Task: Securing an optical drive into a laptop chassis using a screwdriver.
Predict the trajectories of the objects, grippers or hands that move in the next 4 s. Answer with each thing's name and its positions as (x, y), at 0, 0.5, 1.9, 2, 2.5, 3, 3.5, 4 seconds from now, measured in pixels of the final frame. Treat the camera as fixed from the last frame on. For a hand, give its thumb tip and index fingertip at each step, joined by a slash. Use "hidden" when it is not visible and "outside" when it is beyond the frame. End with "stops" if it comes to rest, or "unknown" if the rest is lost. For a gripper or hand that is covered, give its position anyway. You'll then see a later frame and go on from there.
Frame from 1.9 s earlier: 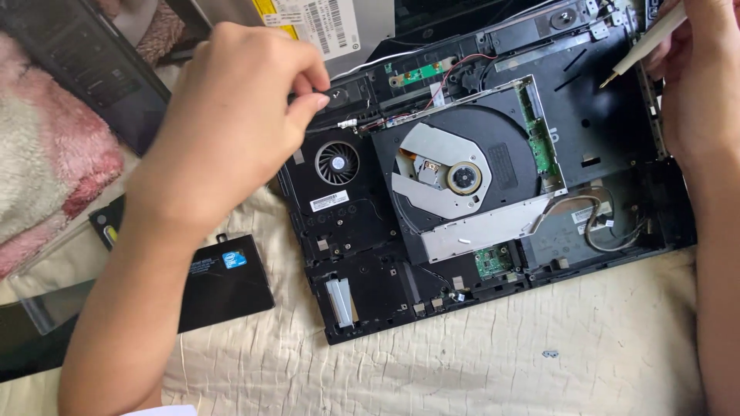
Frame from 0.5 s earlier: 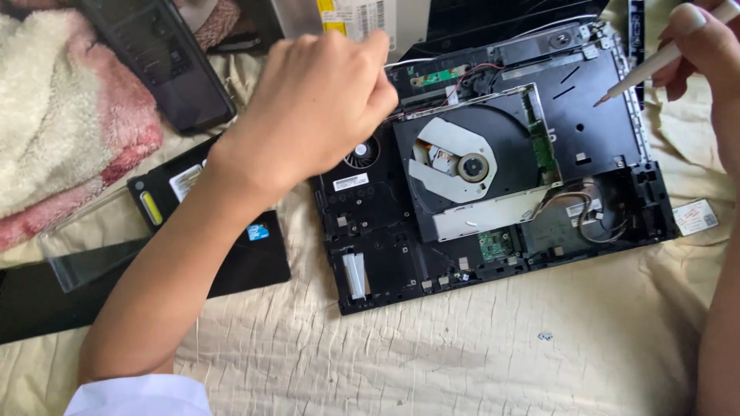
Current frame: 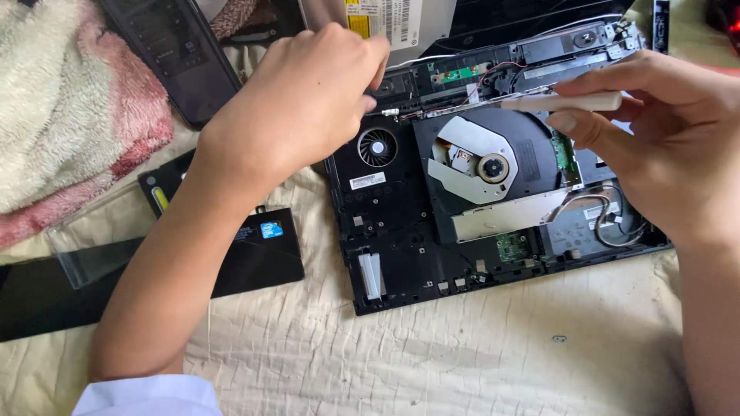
white precision screwdriver: (561, 103) (450, 20) (597, 25) (633, 14) outside outside (596, 133) (546, 130)
left hand: (365, 106)/(361, 92) (369, 106)/(362, 90) (504, 99)/(496, 85) (543, 97)/(526, 96) (595, 195)/(624, 159) (572, 184)/(598, 150) (518, 171)/(548, 99) (521, 145)/(531, 139)
right hand: (553, 119)/(562, 82) (428, 4)/(450, 22) outside/(620, 29) outside outside outside (554, 143)/(637, 168) (522, 140)/(574, 156)

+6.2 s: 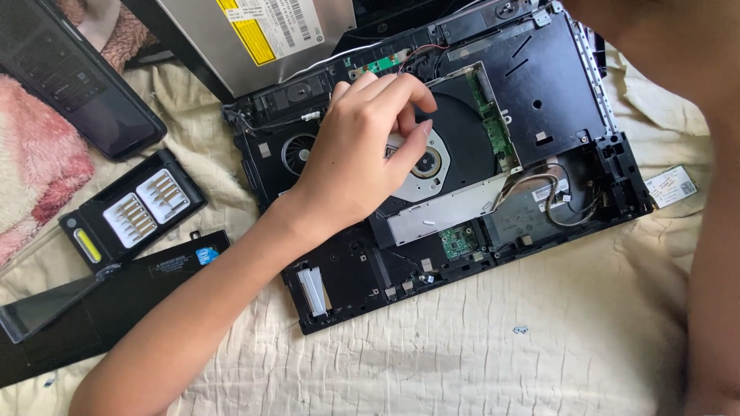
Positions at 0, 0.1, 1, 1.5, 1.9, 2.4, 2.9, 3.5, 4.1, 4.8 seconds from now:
white precision screwdriver: hidden (532, 50) (481, 121) (483, 120) (485, 119) (482, 122) hidden hidden (476, 124) (465, 128)
left hand: (426, 124)/(428, 120) (424, 131)/(428, 123) (431, 146)/(431, 124) (432, 146)/(432, 125) (431, 146)/(431, 123) (432, 146)/(431, 125) (429, 142)/(424, 130) (403, 146)/(420, 131) (404, 143)/(419, 119) (398, 150)/(419, 123)

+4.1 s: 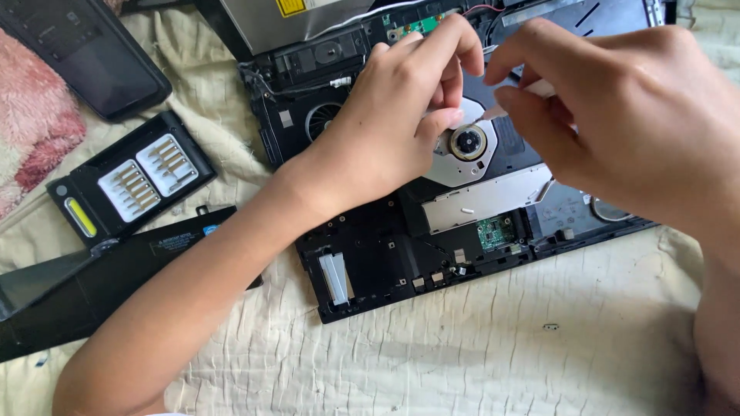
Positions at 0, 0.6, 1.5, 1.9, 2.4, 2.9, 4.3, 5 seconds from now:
white precision screwdriver: (530, 92) (516, 96) hidden hidden hidden outside outside (733, 185)
silver optical drive cover with label: (295, 14) (295, 14) (295, 14) (295, 14) outside outside (467, 150) (477, 136)
left hand: (440, 112)/(467, 82) (431, 120)/(466, 87) (421, 103)/(461, 81) (469, 95)/(468, 42) unknown
right hand: (502, 92)/(507, 80) (505, 92)/(508, 124) (521, 92)/(527, 92) (521, 91)/(514, 106) unknown

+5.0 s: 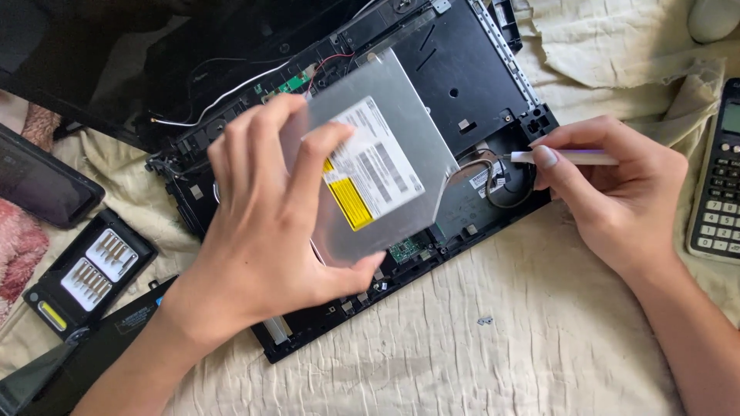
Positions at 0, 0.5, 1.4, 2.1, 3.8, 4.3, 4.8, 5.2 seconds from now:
white precision screwdriver: (567, 157) (568, 158) (566, 160) (572, 153) hidden hidden hidden (404, 86)
silver optical drive cover with label: (368, 162) (373, 161) (367, 153) (363, 157) (353, 165) stops
left hand: (381, 263)/(339, 130) (389, 246)/(356, 136) (384, 238)/(375, 126) (378, 241)/(369, 131) (354, 259)/(393, 169) (346, 255)/(392, 179) (349, 253)/(392, 182) (342, 243)/(370, 164)
right hand: (538, 148)/(542, 148) (537, 149)/(542, 150) (534, 151)/(540, 151) (530, 148)/(555, 108) unknown

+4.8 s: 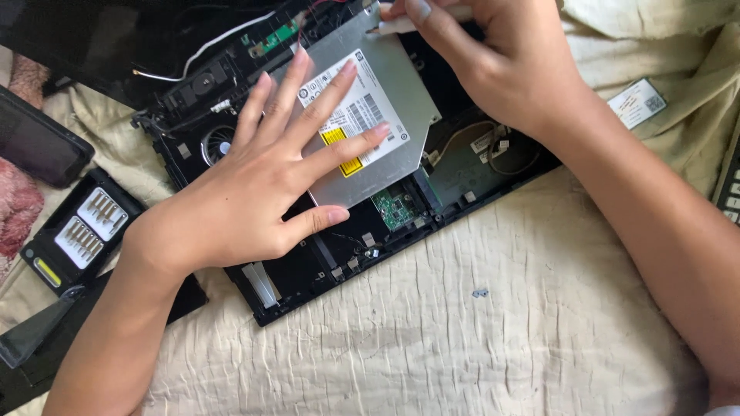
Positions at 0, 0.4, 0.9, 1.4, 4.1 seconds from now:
silver optical drive cover with label: (353, 113) (350, 111) (346, 110) (345, 112) (344, 99)
left hand: (346, 211)/(392, 132) (337, 199)/(368, 111) (332, 216)/(335, 79) (352, 231)/(314, 60) (382, 168)/(412, 98)

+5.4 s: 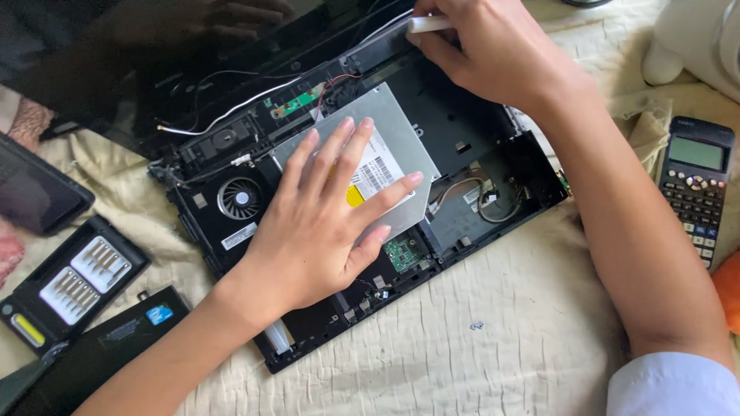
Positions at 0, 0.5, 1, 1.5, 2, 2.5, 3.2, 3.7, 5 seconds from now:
white precision screwdriver: (430, 23) (425, 21) (433, 31) (453, 182) (449, 193) (482, 183) (485, 178) (487, 174) (449, 176)
right hand: (428, 39)/(427, 27) (427, 29)/(445, 23) (432, 52)/(454, 59) (456, 175)/(450, 172) (453, 168)/(453, 174) (466, 170)/(456, 150) (447, 179)/(469, 175) (445, 178)/(470, 170) (447, 151)/(429, 133)

